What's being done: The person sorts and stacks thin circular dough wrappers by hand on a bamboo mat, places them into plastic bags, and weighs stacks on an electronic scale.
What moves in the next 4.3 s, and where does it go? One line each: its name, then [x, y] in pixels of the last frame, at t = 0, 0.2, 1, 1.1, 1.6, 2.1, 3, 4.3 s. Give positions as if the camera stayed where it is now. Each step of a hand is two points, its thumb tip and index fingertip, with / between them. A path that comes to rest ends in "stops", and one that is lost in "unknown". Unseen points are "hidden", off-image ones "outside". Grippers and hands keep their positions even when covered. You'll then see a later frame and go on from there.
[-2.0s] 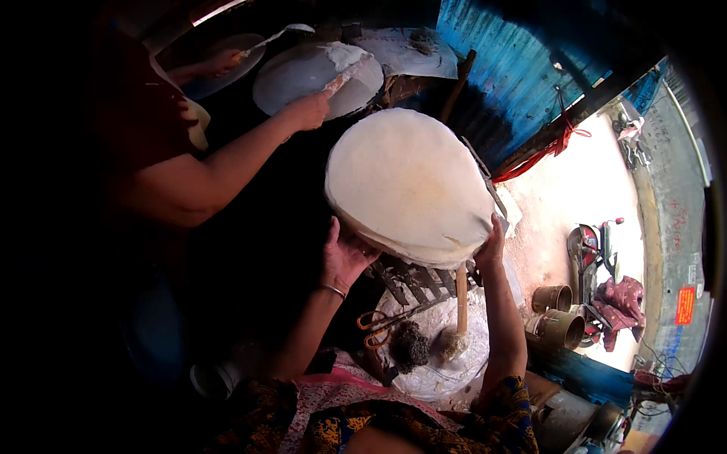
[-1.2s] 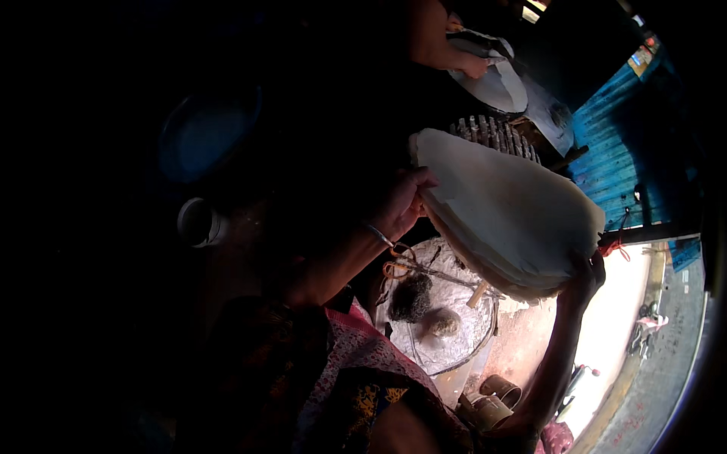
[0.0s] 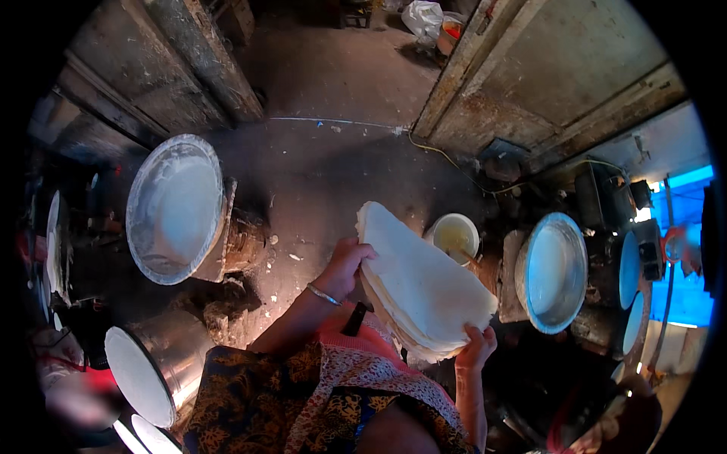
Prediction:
stack of round dough wrappers: [425, 284] [423, 226] [353, 55] [350, 44] outside outside [155, 1] [160, 20]
left hand: [374, 253]/[379, 248] [372, 201]/[375, 197] [308, 53]/[309, 53] [307, 40]/[307, 41] outside/[290, 0] outside [154, 8]/[150, 11] [263, 64]/[262, 64]
right hand: [469, 327]/[473, 319] [478, 255]/[482, 248] [397, 51]/[398, 48] [392, 41]/[394, 38] outside outside outside [234, 12]/[235, 13]

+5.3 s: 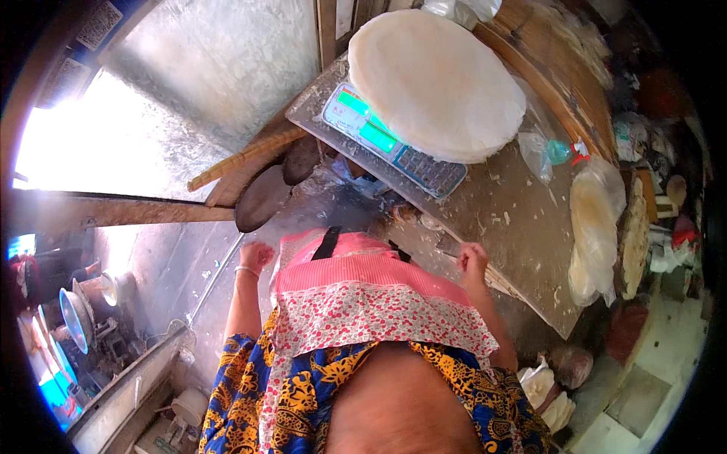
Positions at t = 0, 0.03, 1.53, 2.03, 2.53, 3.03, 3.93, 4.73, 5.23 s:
single thin dough wrapper: hidden hidden hidden hidden hidden hidden [317, 132] [184, 377] [110, 358]
left hand: [264, 245]/[265, 244] [266, 238]/[267, 237] [348, 62]/[361, 70] [348, 61]/[363, 71] [357, 76]/[368, 82] [339, 82]/[345, 78] [245, 245]/[247, 241] [205, 408]/[205, 407] [162, 427]/[162, 426]
right hand: [465, 249]/[463, 248] [470, 244]/[469, 243] [519, 118]/[508, 117] [499, 108]/[502, 114] [502, 131]/[520, 130] [383, 135]/[398, 109] [356, 189]/[358, 188] [175, 368]/[179, 361] [99, 349]/[101, 342]

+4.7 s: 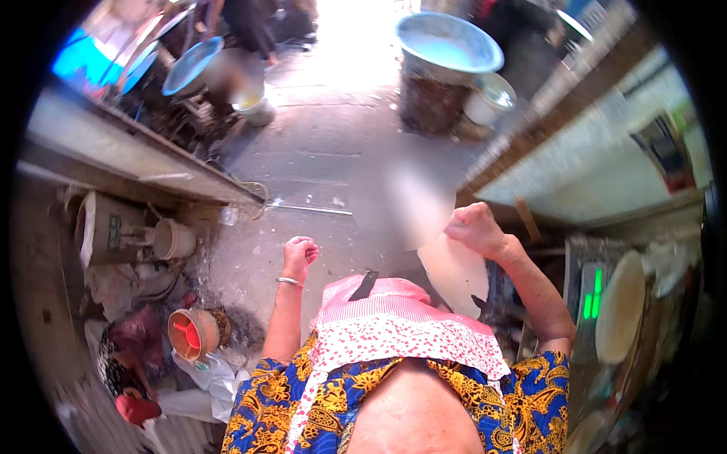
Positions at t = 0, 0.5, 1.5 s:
single thin dough wrapper: [441, 244] [347, 117] outside
left hand: [316, 245]/[317, 244] [241, 193]/[242, 193] [239, 108]/[238, 107]
right hand: [453, 235]/[460, 236] [356, 100]/[366, 103] outside

